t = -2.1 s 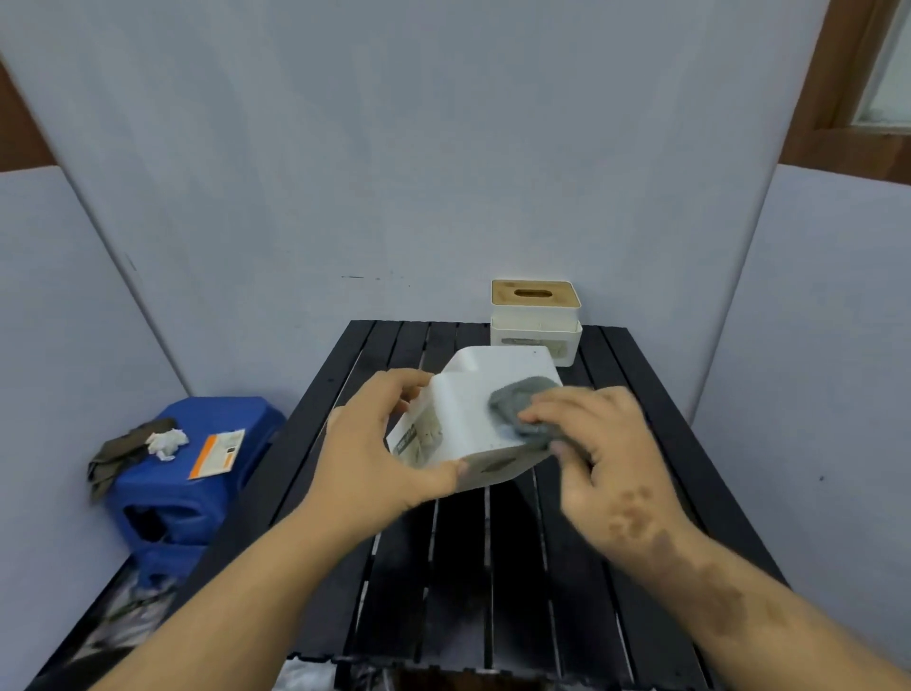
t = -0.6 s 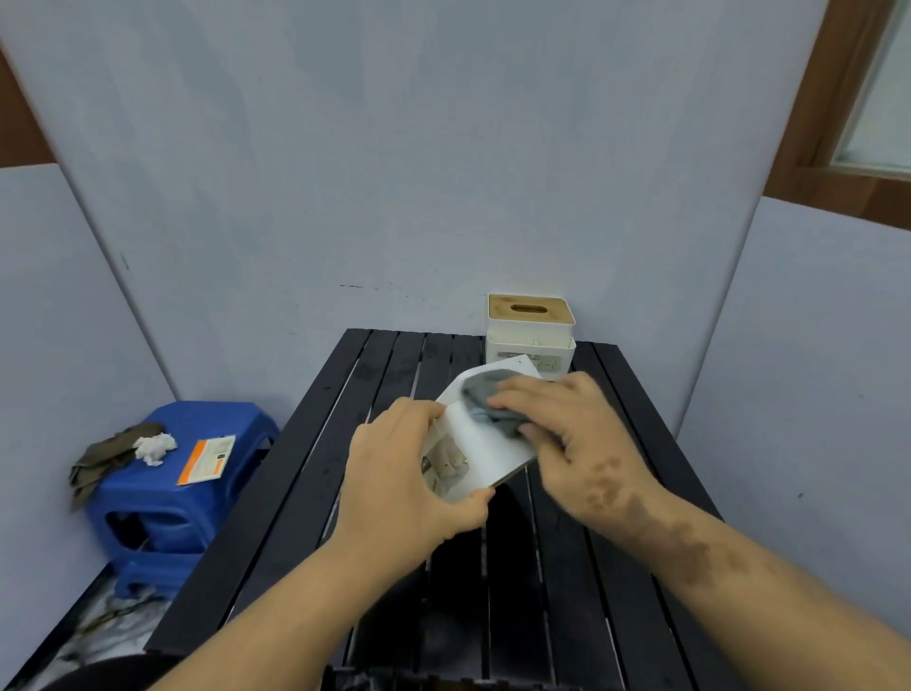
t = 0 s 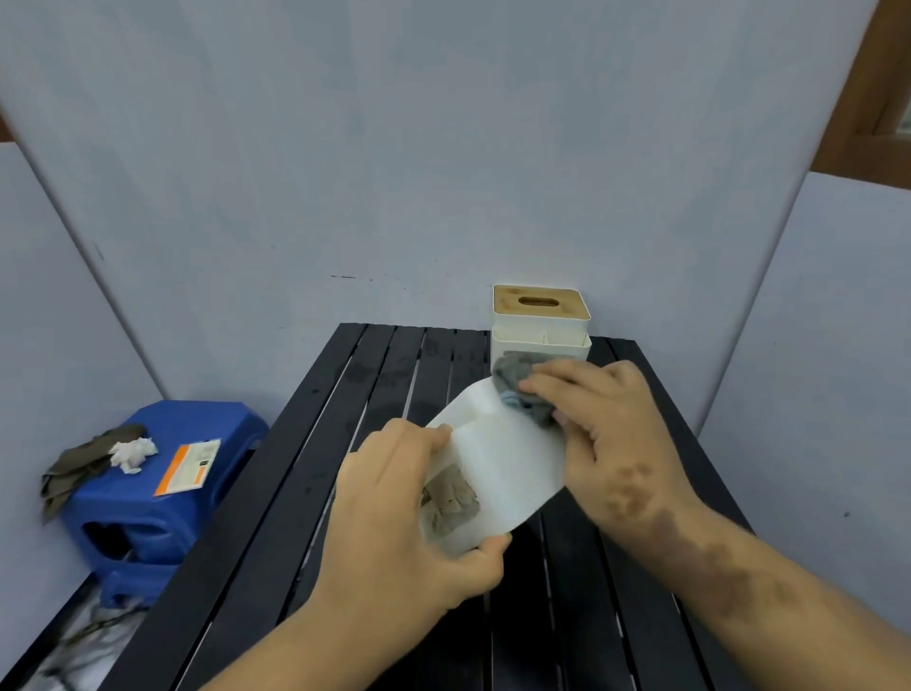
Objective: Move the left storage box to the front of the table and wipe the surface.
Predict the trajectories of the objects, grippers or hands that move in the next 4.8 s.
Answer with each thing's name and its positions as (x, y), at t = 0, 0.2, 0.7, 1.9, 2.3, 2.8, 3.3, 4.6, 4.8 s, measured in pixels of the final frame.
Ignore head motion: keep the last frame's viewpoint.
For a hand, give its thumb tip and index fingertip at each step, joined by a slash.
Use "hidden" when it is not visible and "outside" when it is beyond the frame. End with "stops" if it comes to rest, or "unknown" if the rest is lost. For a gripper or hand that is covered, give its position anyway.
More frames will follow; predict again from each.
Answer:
white plastic storage box: (492, 463) (480, 472) (505, 460) (495, 474) (510, 467) (473, 457) (484, 458) stops
gray cleaning cloth: (521, 383) (486, 389) (551, 372) (498, 389) (557, 381) (473, 442) (527, 460) (532, 385) (561, 396)
left hand: (503, 543)/(459, 450) (493, 545)/(452, 454) (495, 555)/(457, 456) (480, 557)/(455, 456) (480, 563)/(453, 461) (472, 554)/(435, 457) (485, 563)/(444, 460) (454, 554)/(423, 446) (427, 534)/(403, 433)
right hand: (569, 415)/(522, 378) (541, 424)/(488, 396) (583, 394)/(546, 366) (546, 412)/(506, 390) (583, 400)/(554, 371) (519, 480)/(470, 459) (573, 495)/(530, 471) (562, 413)/(529, 380) (579, 413)/(555, 376)

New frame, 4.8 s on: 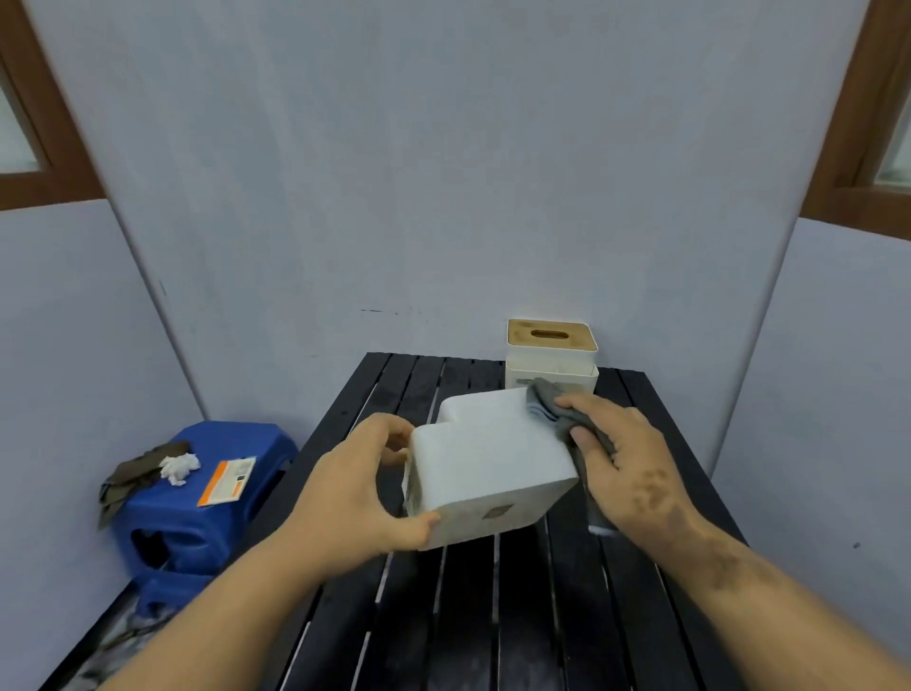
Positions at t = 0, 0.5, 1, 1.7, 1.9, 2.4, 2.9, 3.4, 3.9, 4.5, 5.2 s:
white plastic storage box: (490, 464) (509, 487) (507, 499) (536, 487) (506, 488) (473, 481) (467, 477) (476, 476) (468, 483) (499, 475) (502, 482)
gray cleaning cloth: (561, 416) (603, 437) (629, 467) (631, 456) (574, 456) (463, 466) (505, 438) (539, 436) (495, 448) (565, 416) (543, 412)
left hand: (441, 529)/(423, 443) (471, 490)/(432, 388) (569, 479)/(548, 397) (505, 544)/(495, 398) (489, 542)/(465, 403) (480, 536)/(448, 419) (478, 550)/(449, 427) (488, 547)/(450, 426) (484, 547)/(445, 425) (504, 577)/(476, 431) (497, 576)/(467, 423)
right hand: (577, 431)/(556, 398) (605, 441)/(587, 405) (628, 463)/(609, 446) (638, 454)/(621, 433) (593, 477)/(563, 446) (513, 503)/(461, 480) (544, 463)/(506, 444) (573, 462)/(533, 433) (535, 483)/(491, 458) (582, 425)/(555, 396) (563, 436)/(538, 406)

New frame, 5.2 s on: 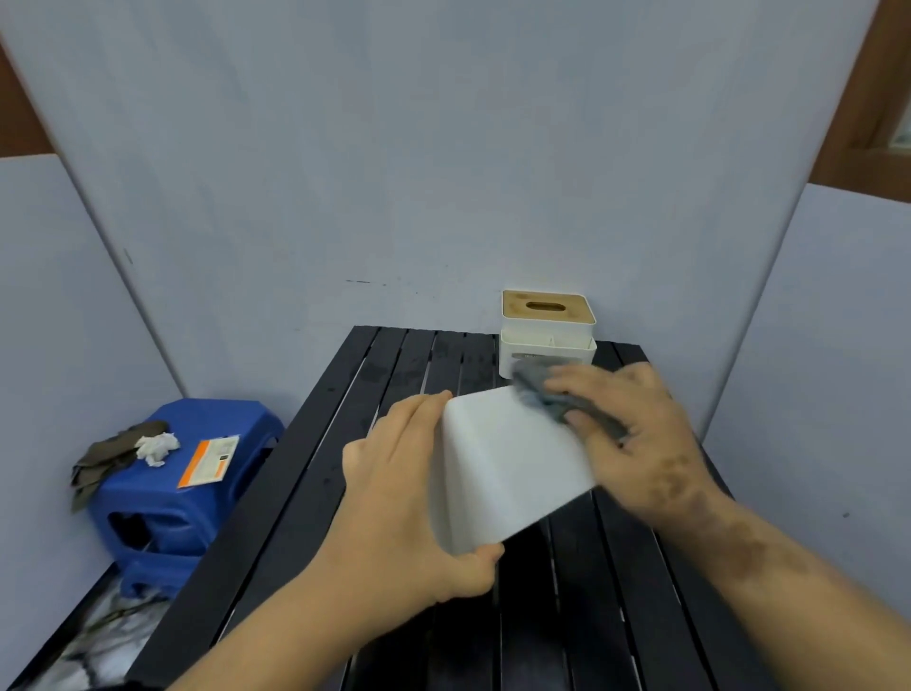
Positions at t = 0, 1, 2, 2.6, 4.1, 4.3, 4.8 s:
white plastic storage box: (510, 466) (490, 464) (469, 449) (485, 445) (497, 480) (521, 450) (503, 470)
gray cleaning cloth: (549, 389) (520, 404) (474, 468) (573, 418) (612, 454) (635, 455) (534, 452)
left hand: (505, 565)/(472, 402) (495, 567)/(464, 405) (468, 526)/(430, 396) (475, 529)/(431, 400) (563, 461)/(542, 383) (531, 457)/(537, 342) (498, 541)/(473, 390)
right hand: (569, 413)/(546, 382) (553, 438)/(512, 406) (513, 496)/(475, 486) (591, 436)/(568, 403) (602, 434)/(594, 408) (617, 434)/(612, 409) (561, 493)/(537, 459)

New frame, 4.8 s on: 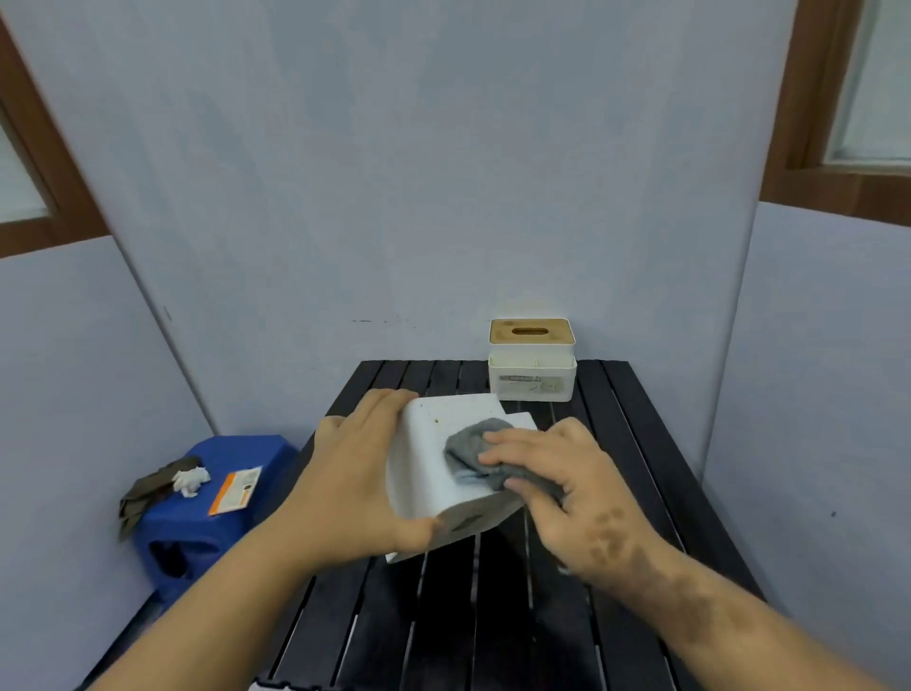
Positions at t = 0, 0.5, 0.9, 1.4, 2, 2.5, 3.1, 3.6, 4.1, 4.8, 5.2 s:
white plastic storage box: (453, 470) (450, 461) (448, 465) (434, 472) (453, 466) (435, 463) (440, 461) (422, 470) (393, 490) (400, 490) (404, 493)
gray cleaning cloth: (481, 454) (523, 426) (501, 410) (427, 429) (515, 407) (471, 428) (425, 480) (543, 445) (485, 472) (502, 467) (506, 463)
left hand: (447, 528)/(429, 405) (439, 538)/(414, 418) (448, 547)/(421, 424) (451, 539)/(425, 422) (440, 544)/(408, 415) (432, 534)/(400, 419) (421, 519)/(389, 411) (377, 518)/(363, 423) (327, 579)/(319, 471) (340, 572)/(324, 469) (341, 587)/(328, 473)
right hand: (508, 489)/(479, 459) (541, 446)/(513, 414) (515, 425)/(487, 398) (452, 463)/(420, 439) (522, 413)/(505, 386) (499, 461)/(458, 438) (465, 515)/(415, 497) (541, 445)/(523, 414) (481, 485)/(457, 457) (494, 462)/(475, 434) (500, 457)/(483, 432)

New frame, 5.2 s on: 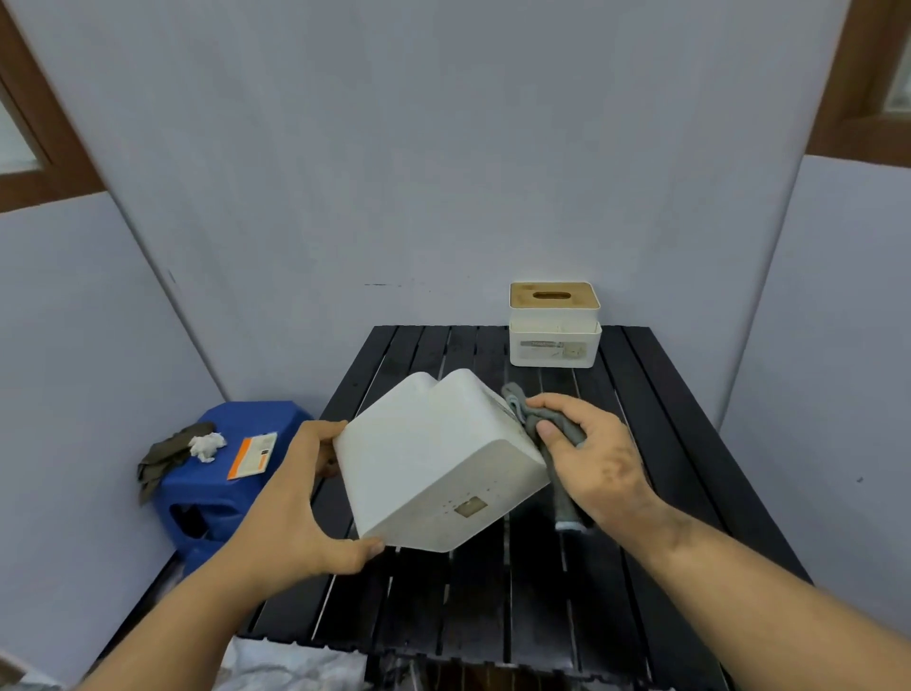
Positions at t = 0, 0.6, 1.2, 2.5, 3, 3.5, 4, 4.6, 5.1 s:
white plastic storage box: (440, 459) (438, 469) (452, 462) (482, 459) (481, 460) (485, 461) (477, 458) (481, 453) (478, 450)
gray cleaning cloth: (545, 429) (510, 404) (555, 426) (466, 424) (526, 388) (461, 414) (502, 438) (539, 460) (494, 516)
left hand: (381, 552)/(361, 439) (379, 564)/(360, 441) (402, 532)/(372, 435) (432, 418)/(406, 446) (439, 420)/(414, 446) (442, 423)/(419, 443) (426, 418)/(407, 448) (425, 414)/(404, 446) (421, 412)/(411, 449)
right hand: (537, 423)/(521, 397) (518, 401)/(496, 375) (549, 419)/(541, 389) (482, 458)/(450, 426) (529, 404)/(517, 362) (491, 450)/(452, 408) (527, 465)/(493, 431) (563, 492)/(527, 452) (525, 555)/(483, 517)

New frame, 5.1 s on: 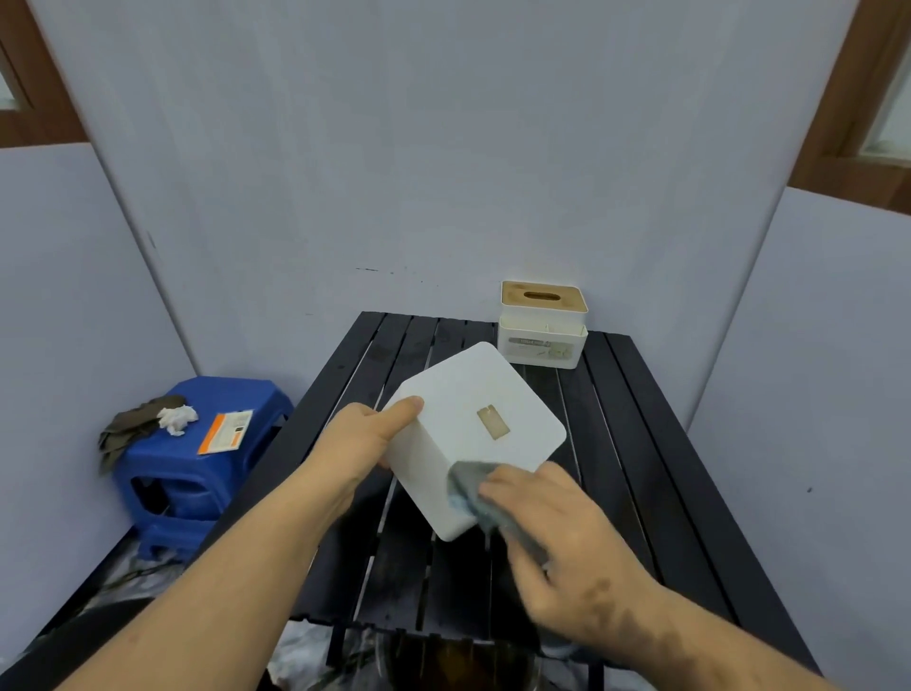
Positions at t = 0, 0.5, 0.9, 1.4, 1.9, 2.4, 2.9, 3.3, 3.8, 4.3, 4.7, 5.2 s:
white plastic storage box: (470, 435) (477, 432) (479, 429) (475, 446) (482, 447) (482, 459) (481, 460) (474, 452) (488, 454) (506, 439) (506, 442) (506, 459)
gray cleaning cloth: (485, 497) (465, 494) (453, 482) (478, 449) (516, 407) (503, 386) (452, 393) (538, 424) (610, 500) (629, 482) (619, 493) (610, 475)
left hand: (417, 394)/(404, 429) (430, 395)/(396, 428) (424, 395)/(401, 426) (438, 402)/(418, 431) (442, 406)/(424, 434) (448, 413)/(424, 433) (455, 417)/(429, 432) (425, 410)/(412, 429) (439, 417)/(419, 417) (440, 465)/(423, 352) (444, 512)/(447, 379) (440, 523)/(459, 395)
right hand: (513, 536)/(476, 497) (502, 524)/(464, 486) (484, 522)/(448, 485) (495, 474)/(471, 437) (523, 417)/(514, 383) (510, 402)/(484, 374) (485, 420)/(449, 393) (551, 451)/(536, 419) (604, 494)/(594, 460) (614, 437)/(605, 412) (605, 454)/(595, 429) (612, 440)/(604, 418)

